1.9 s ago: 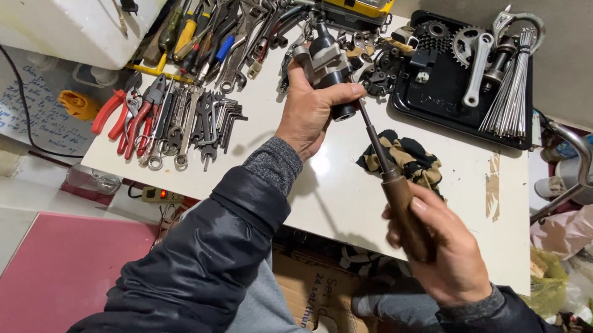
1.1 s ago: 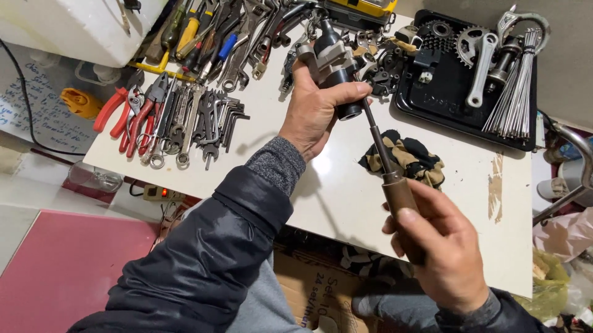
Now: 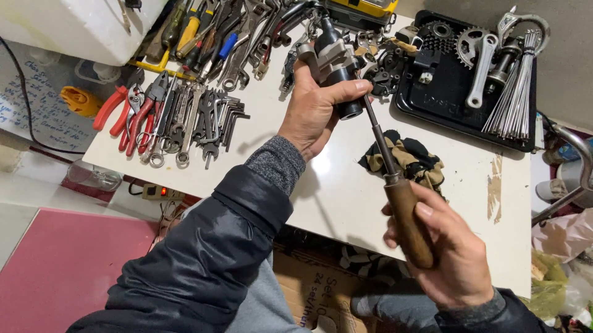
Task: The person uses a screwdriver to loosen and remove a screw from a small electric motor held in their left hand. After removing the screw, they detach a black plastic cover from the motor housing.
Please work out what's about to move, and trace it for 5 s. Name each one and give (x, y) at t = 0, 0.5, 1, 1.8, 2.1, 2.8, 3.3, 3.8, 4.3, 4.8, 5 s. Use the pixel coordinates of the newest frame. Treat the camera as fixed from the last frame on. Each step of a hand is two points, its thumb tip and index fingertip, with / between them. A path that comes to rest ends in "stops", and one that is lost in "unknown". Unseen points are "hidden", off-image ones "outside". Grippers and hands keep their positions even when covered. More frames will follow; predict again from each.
right hand: (422, 213)/(392, 187) (394, 211)/(417, 170) (398, 219)/(416, 173) (394, 218)/(411, 176) (416, 207)/(389, 192) (403, 213)/(388, 189) (409, 212)/(393, 182) (414, 204)/(371, 198) (414, 202)/(387, 188) (396, 216)/(402, 181) (408, 207)/(370, 200)

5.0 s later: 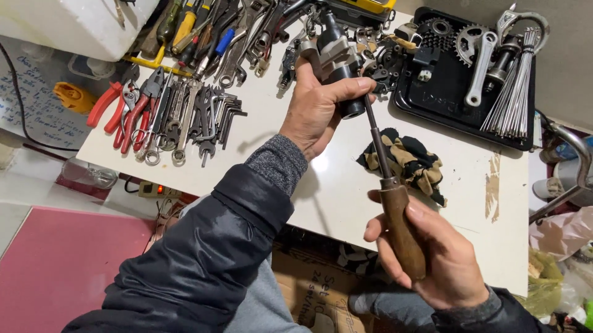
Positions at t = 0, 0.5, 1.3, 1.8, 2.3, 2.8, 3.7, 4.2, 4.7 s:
wooden-handled screwdriver: (391, 185) (389, 185) (396, 177) (391, 181) (388, 180) (390, 180) (413, 176) (418, 176) (427, 146)
black and silver motor with wires: (337, 67) (336, 66) (332, 64) (337, 66) (338, 64) (336, 66) (334, 106) (325, 100) (373, 101)
left hand: (368, 85)/(333, 60) (367, 84)/(333, 56) (364, 82)/(331, 51) (369, 84)/(332, 53) (351, 58)/(335, 49) (350, 65)/(330, 55) (333, 131)/(322, 87) (346, 104)/(320, 88) (379, 94)/(371, 84)
right hand: (409, 208)/(370, 199) (410, 207)/(377, 198) (386, 215)/(411, 173) (386, 212)/(394, 186) (398, 197)/(386, 188) (398, 203)/(394, 186) (422, 199)/(414, 190) (422, 204)/(417, 187) (389, 161)/(399, 159)

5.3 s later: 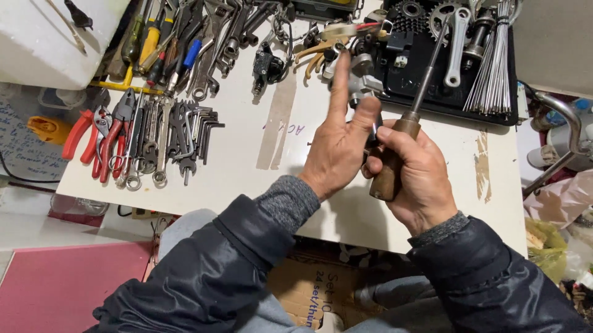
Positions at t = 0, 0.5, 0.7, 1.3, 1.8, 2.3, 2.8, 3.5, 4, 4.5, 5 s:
wooden-handled screwdriver: (410, 117) (419, 121) (415, 122) (370, 165) (360, 180) (360, 180) (364, 180) (364, 181) (369, 175) (361, 180) (367, 171)
black and silver motor with wires: (365, 93) (369, 100) (367, 101) (309, 80) (311, 79) (312, 79) (311, 79) (310, 79) (312, 76) (311, 73) (304, 71)
left hand: (368, 101)/(342, 51) (345, 89)/(329, 90) (351, 90)/(371, 114) (305, 60)/(322, 61) (308, 62)/(323, 56) (309, 61)/(323, 57) (315, 65)/(303, 68) (315, 65)/(303, 67) (328, 73)/(300, 65) (335, 90)/(298, 71) (328, 85)/(295, 64)
right hand: (381, 129)/(388, 128) (398, 129)/(383, 135) (395, 131)/(373, 135) (367, 185)/(357, 180) (361, 200)/(354, 209) (360, 199)/(353, 210) (361, 202)/(357, 188) (368, 201)/(353, 196) (358, 204)/(374, 171) (362, 209)/(356, 196) (365, 214)/(388, 163)

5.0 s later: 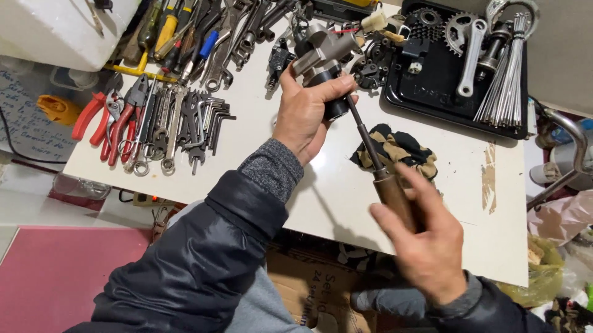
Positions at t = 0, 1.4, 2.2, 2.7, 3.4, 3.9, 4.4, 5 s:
wooden-handled screwdriver: (381, 172) (375, 169) (380, 164) (371, 169) (378, 163) (374, 159) (380, 160) (374, 167)
black and silver motor with wires: (324, 68) (321, 60) (322, 63) (320, 62) (318, 62) (314, 61) (318, 64) (322, 66)
left hand: (349, 84)/(315, 62) (341, 73)/(336, 50) (339, 72)/(310, 71) (343, 71)/(318, 61) (341, 73)/(306, 52) (334, 72)/(300, 55) (340, 74)/(309, 60) (343, 75)/(313, 59)
right hand: (376, 214)/(402, 166) (405, 198)/(371, 180) (379, 202)/(396, 163) (382, 205)/(381, 167) (409, 194)/(380, 164) (375, 207)/(395, 158) (387, 197)/(396, 162) (373, 204)/(385, 167)

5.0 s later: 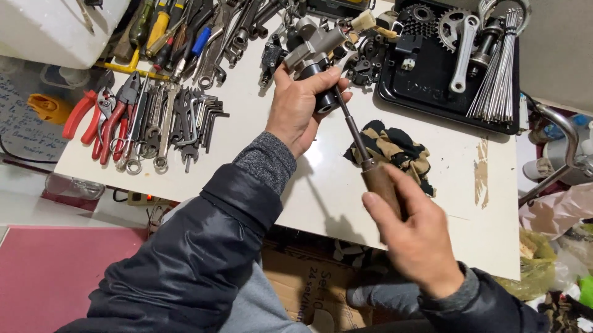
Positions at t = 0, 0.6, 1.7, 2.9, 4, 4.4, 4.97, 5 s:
left hand: (338, 72)/(308, 56) (335, 69)/(313, 62) (310, 48)/(321, 46) (335, 68)/(306, 58) (335, 71)/(307, 68) (334, 70)/(302, 68) (335, 71)/(308, 61) (335, 70)/(307, 61)
right hand: (369, 202)/(381, 164) (392, 188)/(366, 165) (381, 202)/(376, 162) (383, 202)/(394, 158) (392, 193)/(362, 181) (371, 205)/(384, 162) (363, 200)/(387, 160) (362, 200)/(388, 159)

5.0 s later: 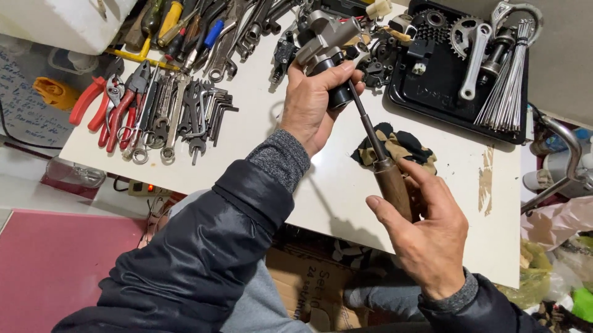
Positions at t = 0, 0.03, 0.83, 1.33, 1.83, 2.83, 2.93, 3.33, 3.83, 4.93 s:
black and silver motor with wires: (328, 57) (328, 57) (329, 59) (331, 57) (332, 57) (337, 60) (339, 61) (337, 63) stops
left hand: (351, 68)/(323, 57) (351, 68)/(322, 58) (333, 50)/(344, 48) (355, 74)/(322, 63) (357, 68)/(327, 55) (332, 49)/(328, 55) (334, 51)/(329, 55) (335, 50)/(327, 59) (336, 53)/(326, 60) (332, 50)/(332, 61)
right hand: (372, 199)/(398, 160) (372, 199)/(399, 160) (374, 203)/(391, 170) (386, 200)/(392, 171) (380, 202)/(399, 164) (385, 200)/(386, 170) (377, 196)/(396, 163) (386, 191)/(377, 176) (369, 192)/(382, 173) (383, 200)/(368, 180)

